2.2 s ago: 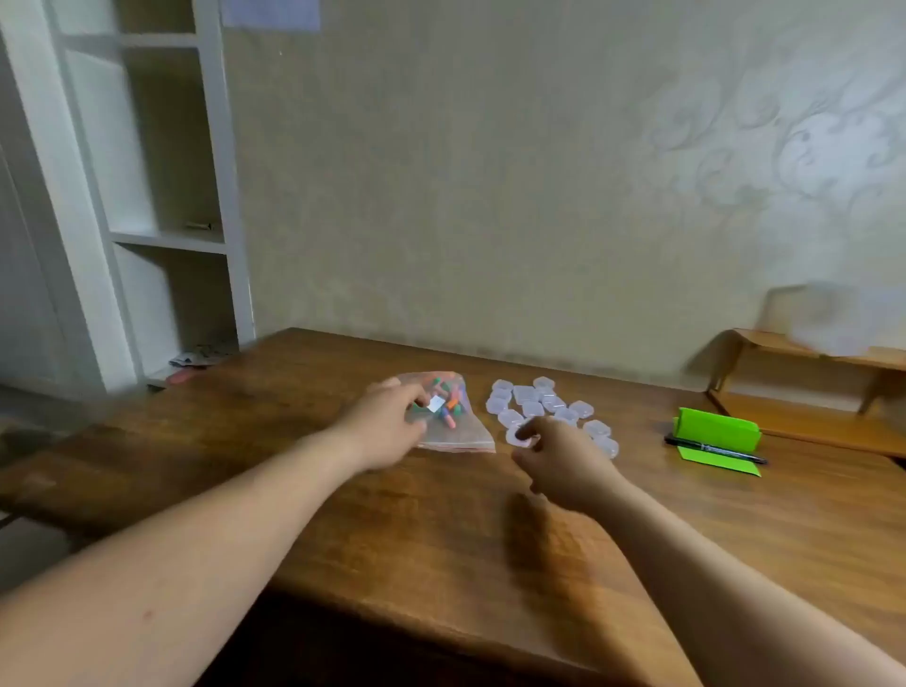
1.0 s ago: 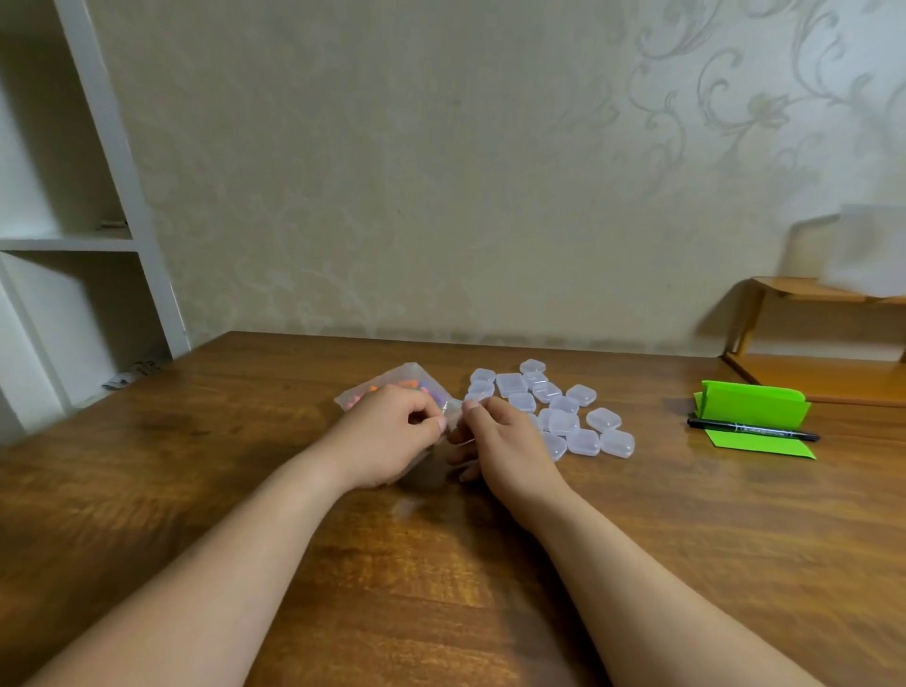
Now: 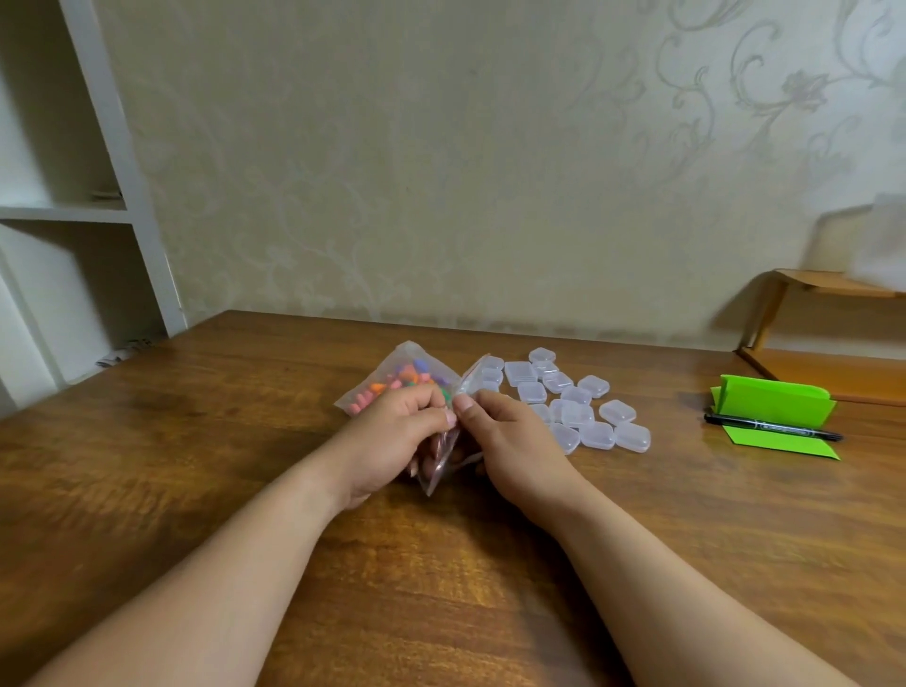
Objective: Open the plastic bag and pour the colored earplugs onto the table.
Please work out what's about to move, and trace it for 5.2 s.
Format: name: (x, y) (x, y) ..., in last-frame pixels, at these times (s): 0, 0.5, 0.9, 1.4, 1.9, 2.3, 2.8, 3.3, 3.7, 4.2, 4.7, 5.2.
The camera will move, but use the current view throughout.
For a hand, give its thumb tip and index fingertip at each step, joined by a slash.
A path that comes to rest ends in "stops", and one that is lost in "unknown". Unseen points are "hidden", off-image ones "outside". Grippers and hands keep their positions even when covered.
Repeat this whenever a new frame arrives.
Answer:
clear plastic zip bag: (415, 392) (426, 395) (423, 418) (413, 422) (394, 398) (389, 389) (385, 382) (393, 385) (380, 374) (382, 385) (386, 385) (374, 394)
bunch of colored earplugs: (398, 385) (415, 404) (398, 411) (391, 422) (369, 410) (364, 403) (369, 397) (373, 400) (365, 400) (365, 411) (363, 404) (357, 406)
left hand: (448, 412)/(439, 433) (395, 363)/(382, 341) (370, 365)/(351, 356) (368, 373)/(377, 389) (350, 337)/(373, 360) (351, 321)/(366, 327) (337, 324)/(358, 333) (348, 329)/(364, 332) (349, 327)/(369, 336) (356, 385)/(360, 394) (341, 358)/(346, 377) (339, 361)/(348, 371)
right hand: (463, 396)/(444, 422) (479, 411)/(485, 431) (483, 393)/(479, 387) (469, 415)/(451, 443) (412, 370)/(399, 387) (403, 394)/(396, 413) (378, 405)/(383, 385) (387, 407)/(399, 402) (385, 419)/(377, 407) (381, 411)/(389, 431) (399, 419)/(393, 428) (353, 431)/(359, 409)

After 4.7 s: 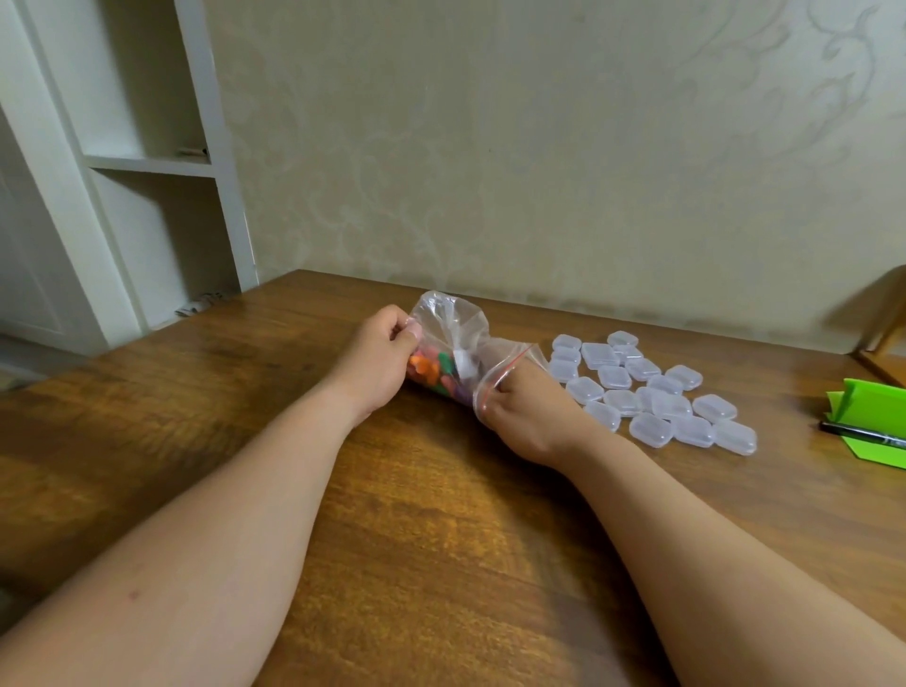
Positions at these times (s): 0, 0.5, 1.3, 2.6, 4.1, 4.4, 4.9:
clear plastic zip bag: (464, 354) (450, 363) (454, 354) (441, 368) (432, 365) stops
bunch of colored earplugs: (439, 371) (429, 373) (447, 370) (449, 391) (507, 389) (505, 393) (513, 396)
left hand: (418, 323)/(422, 343) (416, 325)/(425, 337) (416, 333)/(424, 346) (383, 320)/(395, 335) (347, 316)/(352, 316) stops
right hand: (477, 391)/(472, 399) (429, 398)/(434, 376) (425, 370)/(434, 362) (425, 390)/(436, 403) (489, 387)/(495, 384) (481, 397)/(490, 385) (488, 396)/(496, 383)

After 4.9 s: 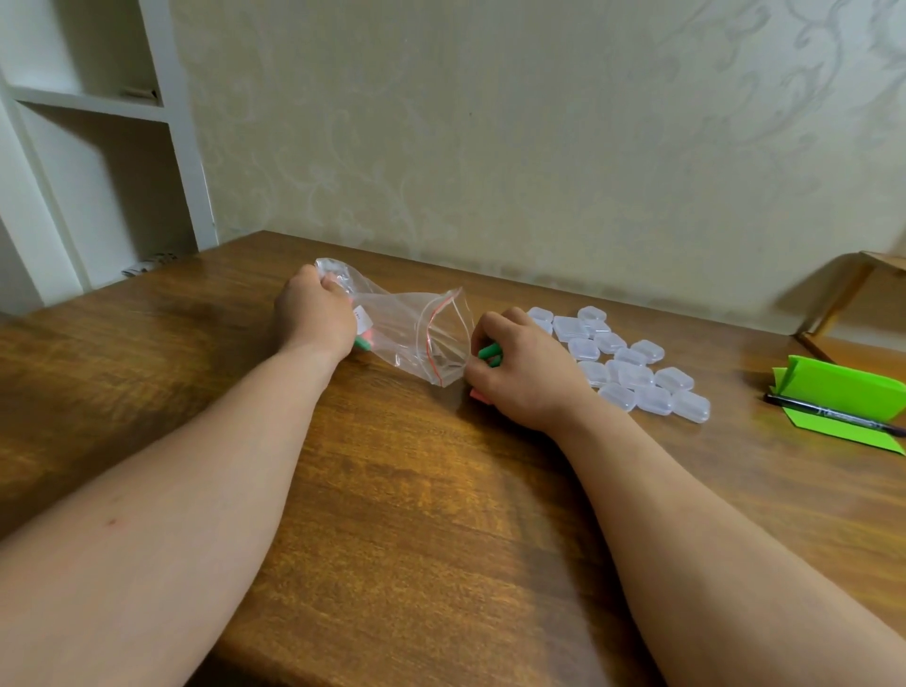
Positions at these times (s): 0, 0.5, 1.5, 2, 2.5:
clear plastic zip bag: (401, 329) (400, 325) (390, 283) (414, 280) (430, 284)
bunch of colored earplugs: (488, 363) (487, 359) (492, 393) stops
left hand: (321, 275)/(324, 278) (322, 272)/(327, 278) (324, 241)/(338, 239) (372, 250)/(384, 256) (369, 259)/(390, 267)
right hand: (463, 364)/(471, 351) (451, 356)/(461, 348) (450, 287)/(428, 291) (423, 277)/(439, 325) (430, 299)/(417, 307)

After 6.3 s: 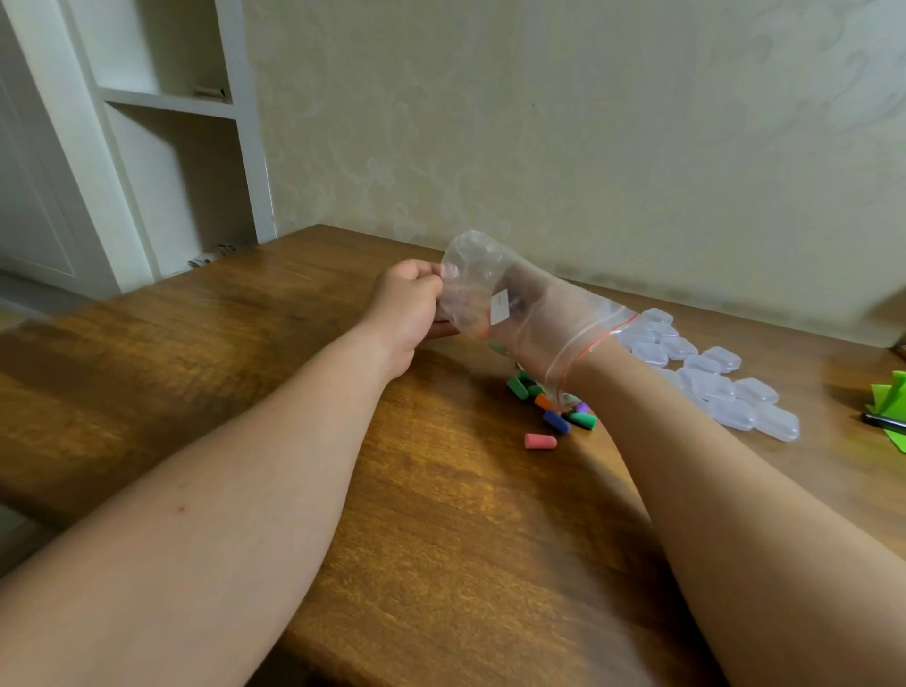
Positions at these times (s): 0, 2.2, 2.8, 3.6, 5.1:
clear plastic zip bag: (517, 309) (465, 302) (450, 303) (459, 300) (459, 299)
bunch of colored earplugs: (552, 402) (540, 386) stops
left hand: (434, 288)/(453, 278) (372, 291)/(384, 270) (350, 276)/(361, 260) (358, 270)/(373, 261) (365, 270)/(377, 263)
right hand: (490, 284)/(483, 276) (493, 332)/(495, 331) (526, 332)/(536, 340) (527, 324)/(526, 338) (493, 353)/(490, 365)

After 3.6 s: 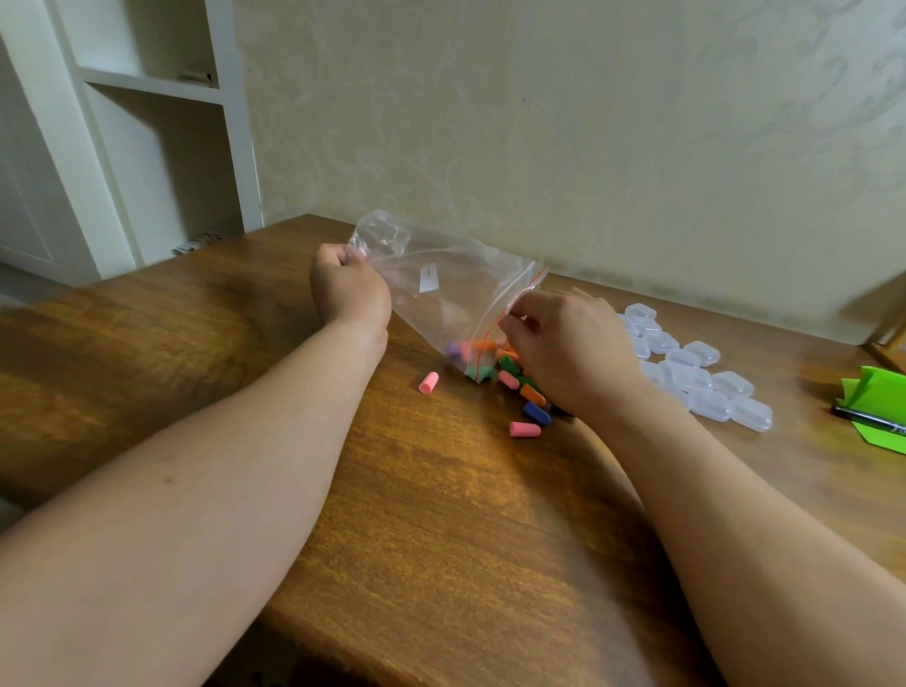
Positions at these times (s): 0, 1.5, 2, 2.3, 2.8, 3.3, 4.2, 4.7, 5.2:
clear plastic zip bag: (447, 292) (449, 291) (437, 285) (437, 285) (437, 285) (417, 282) (430, 287) (422, 298) (440, 304)
pink earplug: (429, 382) (429, 382) (429, 382) (429, 382) (429, 382) (423, 375) (517, 357) hidden hidden
left hand: (347, 259)/(362, 251) (354, 260)/(366, 253) (335, 272)/(342, 254) (334, 273)/(343, 255) (335, 270)/(341, 253) (334, 258)/(340, 255) (333, 271)/(338, 255) (334, 270)/(333, 259) (377, 258)/(364, 223)
right hand: (514, 316)/(513, 330) (480, 344)/(477, 356) (549, 345)/(526, 344) (526, 349)/(515, 338) (517, 338)/(517, 341) (418, 375)/(396, 361) (524, 359)/(522, 351) (565, 277)/(562, 310) (579, 272)/(570, 306)

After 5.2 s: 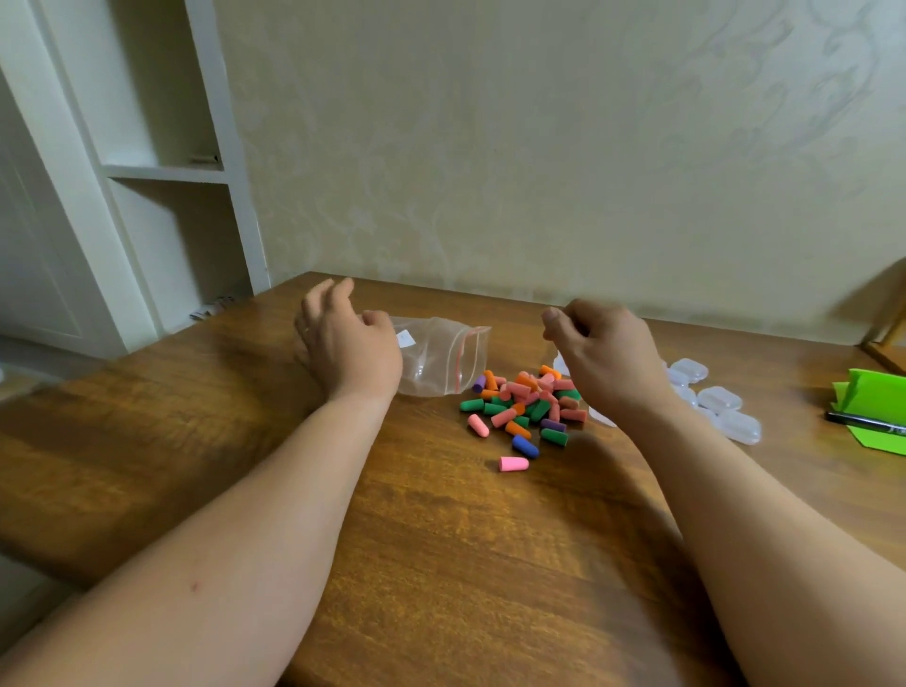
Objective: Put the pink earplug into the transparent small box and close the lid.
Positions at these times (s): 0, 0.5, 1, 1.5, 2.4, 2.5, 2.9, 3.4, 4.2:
small transparent lidded box: (655, 421) (655, 421) (655, 421) (662, 421) (643, 403) (642, 402) (641, 407) (627, 411) (625, 403)
left hand: (366, 312)/(352, 282) (577, 315)/(592, 292) (587, 339)/(611, 339) (590, 339)/(612, 337) (645, 425)/(624, 376) (636, 428)/(631, 381) (651, 416)/(646, 367) (637, 412)/(652, 387) (607, 406)/(611, 391)
right hand: (552, 308)/(548, 340) (684, 338)/(664, 334) (662, 412)/(636, 407) (669, 424)/(640, 402) (655, 378)/(636, 386) (654, 389)/(643, 388) (649, 397)/(653, 399) (643, 399)/(647, 408) (664, 400)/(649, 397)

